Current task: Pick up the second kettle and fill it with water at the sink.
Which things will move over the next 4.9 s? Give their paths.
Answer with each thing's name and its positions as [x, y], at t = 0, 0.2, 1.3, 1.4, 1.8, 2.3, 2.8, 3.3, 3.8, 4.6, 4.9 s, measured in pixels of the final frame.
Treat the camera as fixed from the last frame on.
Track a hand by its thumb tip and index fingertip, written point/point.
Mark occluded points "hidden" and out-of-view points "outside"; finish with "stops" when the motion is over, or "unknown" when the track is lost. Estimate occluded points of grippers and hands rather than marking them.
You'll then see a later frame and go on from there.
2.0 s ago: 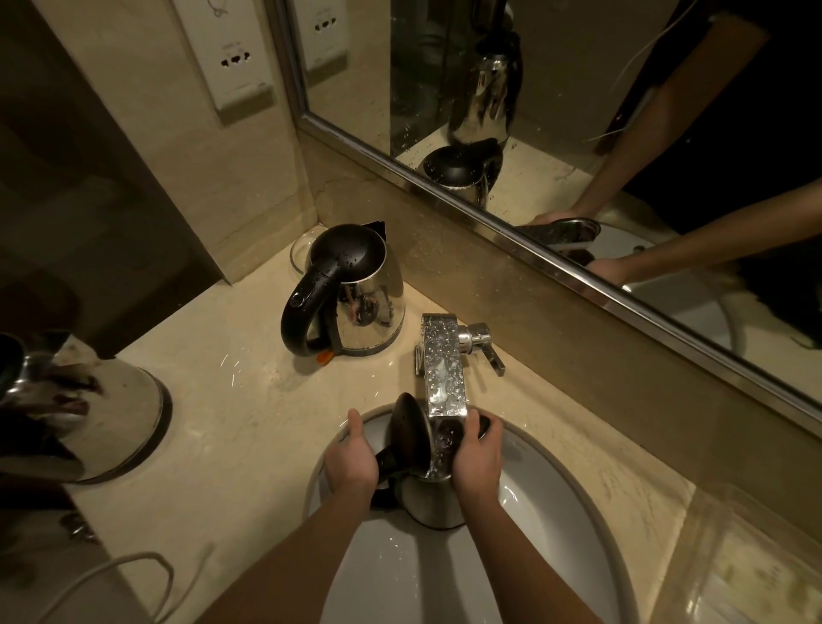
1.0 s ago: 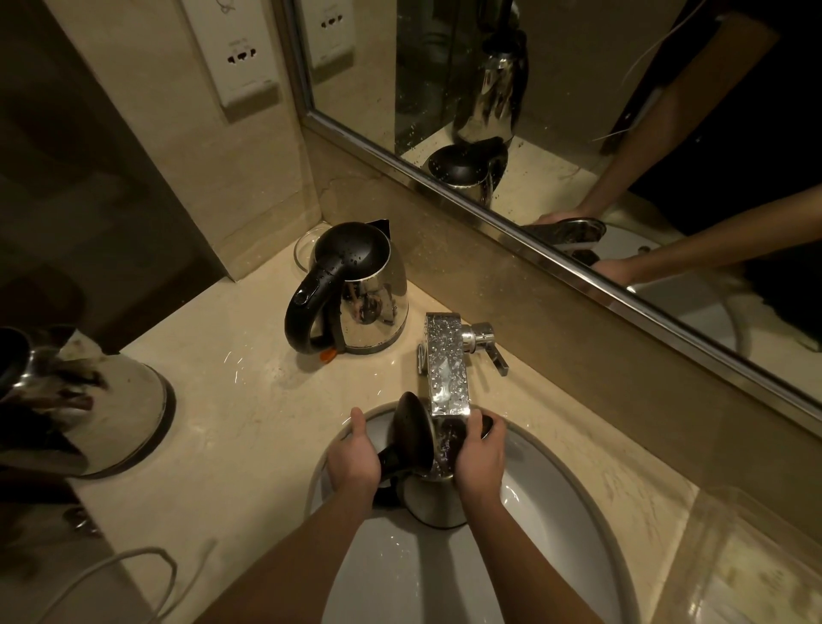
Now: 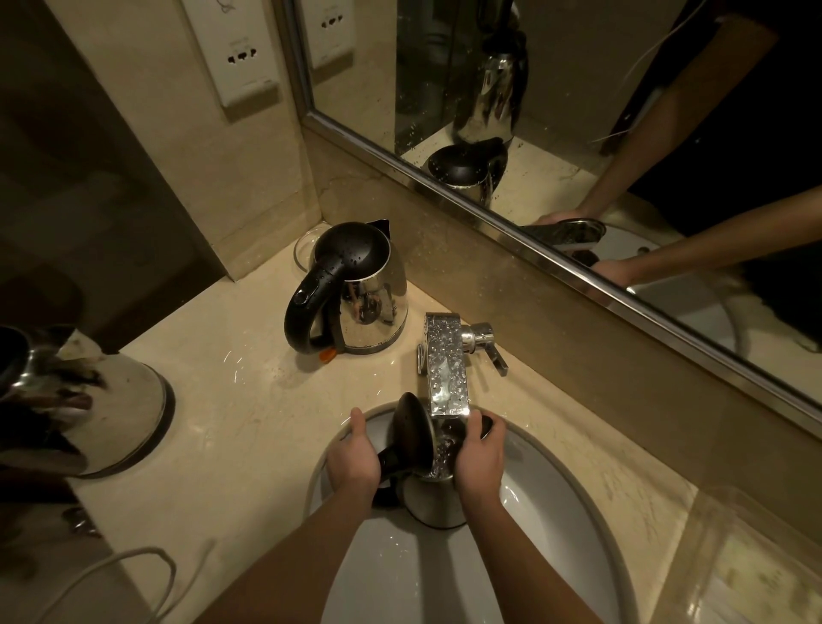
right hand: [477, 410]/[475, 410] [477, 410]/[475, 409] [479, 410]/[475, 410] [477, 410]/[475, 410] [477, 410]/[474, 409] [478, 411]/[475, 409] [478, 411]/[475, 410] [478, 411]/[477, 410] [483, 407]/[481, 406] [519, 366]/[499, 365] [521, 363]/[503, 363]

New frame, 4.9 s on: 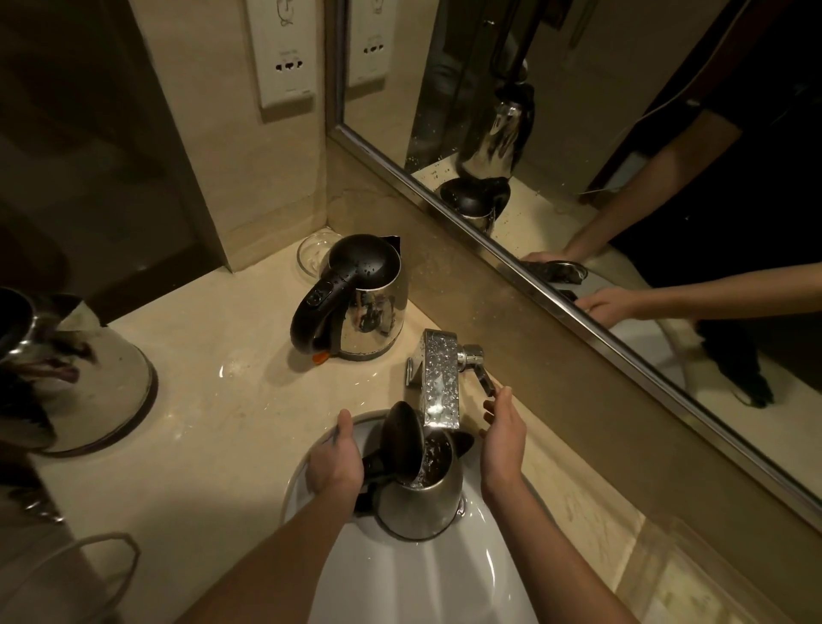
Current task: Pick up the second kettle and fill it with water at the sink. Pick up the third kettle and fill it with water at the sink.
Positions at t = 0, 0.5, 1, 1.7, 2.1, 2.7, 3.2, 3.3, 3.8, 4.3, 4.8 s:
brushed steel kettle with black lid: [417, 484] [421, 484] [420, 485] [406, 500] [391, 494] [278, 419] [250, 404] [258, 402] [247, 400] [255, 402] [256, 366]
left hand: [342, 410]/[354, 446] [344, 412]/[355, 450] [343, 410]/[356, 449] [337, 422]/[345, 455] [285, 408]/[309, 468] [73, 359]/[124, 406] [51, 363]/[107, 387] [60, 356]/[124, 391] [58, 356]/[119, 403] [67, 356]/[130, 395] [100, 328]/[150, 363]
right hand: [509, 386]/[490, 384] [501, 387]/[486, 384] [498, 428]/[471, 432] [471, 447]/[454, 446] [463, 460]/[440, 456] [278, 344]/[284, 350] [252, 319]/[234, 338] [262, 319]/[240, 338] [258, 328]/[272, 332] [281, 326]/[290, 339] [299, 286]/[297, 302]

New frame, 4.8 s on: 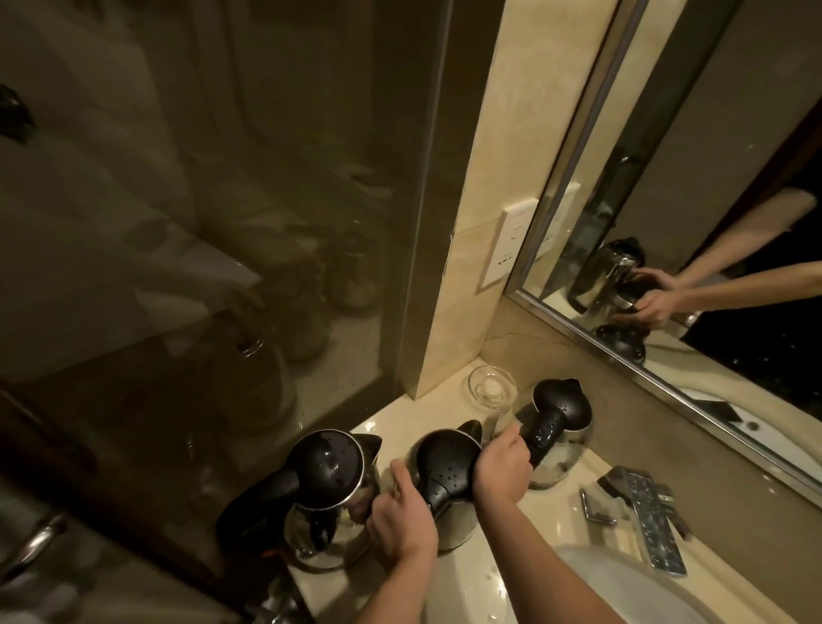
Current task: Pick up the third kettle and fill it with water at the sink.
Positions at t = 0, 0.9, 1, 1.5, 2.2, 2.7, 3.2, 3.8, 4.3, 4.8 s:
shiny steel kettle with orange switch: [550, 431] [550, 431] [550, 431] [553, 433] [563, 482] [580, 546] outside outside [608, 622] outside
left hand: [390, 463]/[403, 490] [497, 436]/[470, 437] [524, 432]/[500, 435] [546, 409]/[527, 429] [556, 444]/[567, 484] [541, 468]/[554, 519] [554, 529]/[550, 575] [554, 541]/[553, 592] [555, 535]/[555, 580] [548, 542]/[555, 584]
right hand: [524, 428]/[506, 438] [572, 525]/[560, 510] [586, 526]/[575, 518] [569, 562]/[582, 571] [630, 585]/[629, 620] [697, 597]/[675, 602] [738, 588]/[680, 589] [724, 597]/[660, 596] [688, 564]/[663, 570] [694, 537]/[656, 552]

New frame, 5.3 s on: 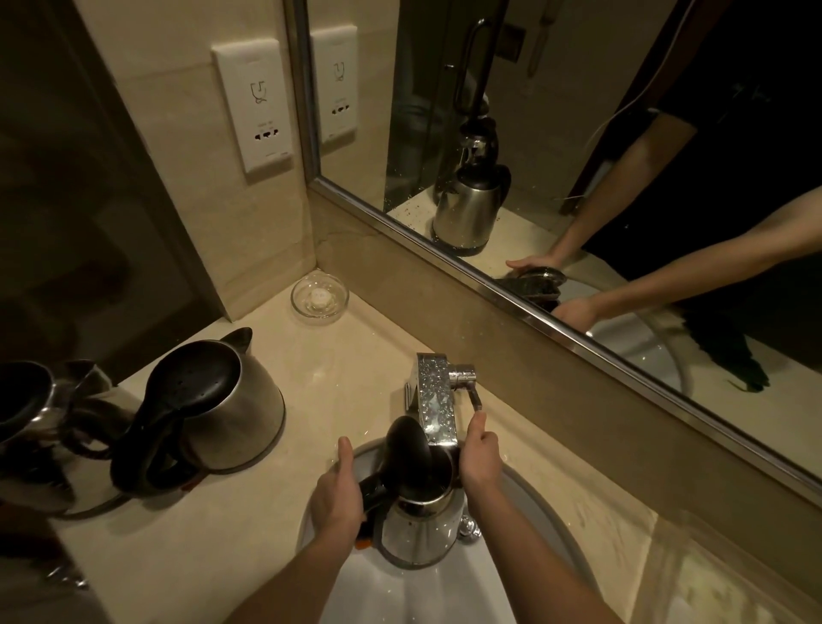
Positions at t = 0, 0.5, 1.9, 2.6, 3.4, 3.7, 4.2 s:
left hand: [342, 439]/[359, 474] [344, 439]/[359, 484] [342, 438]/[359, 485] [358, 434]/[373, 470] [342, 440]/[358, 471] stops
right hand: [482, 410]/[470, 435] [485, 407]/[470, 434] [489, 406]/[461, 437] [474, 429]/[453, 441] [468, 439]/[447, 455] [467, 436]/[450, 447] [471, 440]/[450, 446]

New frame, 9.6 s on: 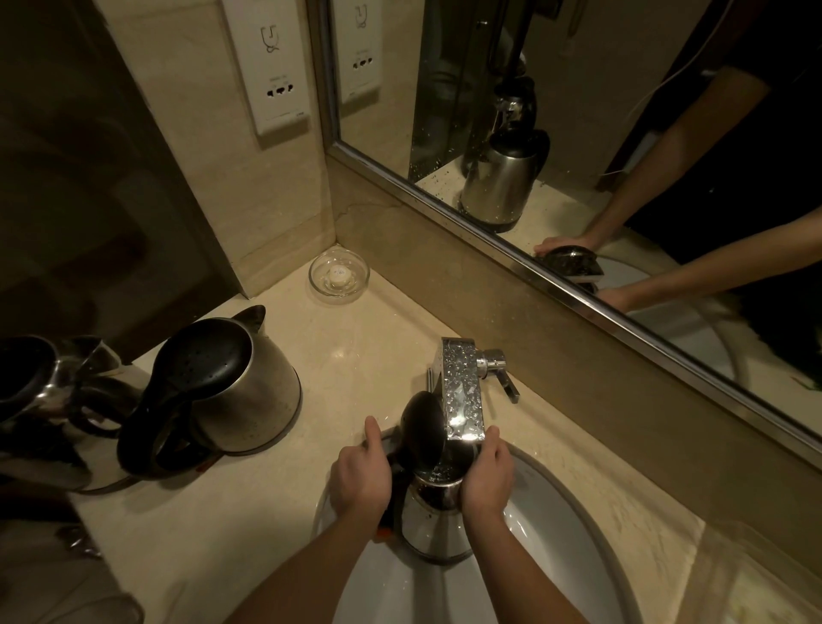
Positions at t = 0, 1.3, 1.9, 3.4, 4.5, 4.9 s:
right hand: [494, 428]/[471, 437] [513, 402]/[487, 420] [518, 398]/[485, 423] [496, 428]/[471, 436] [497, 428]/[471, 440] [497, 430]/[473, 444]

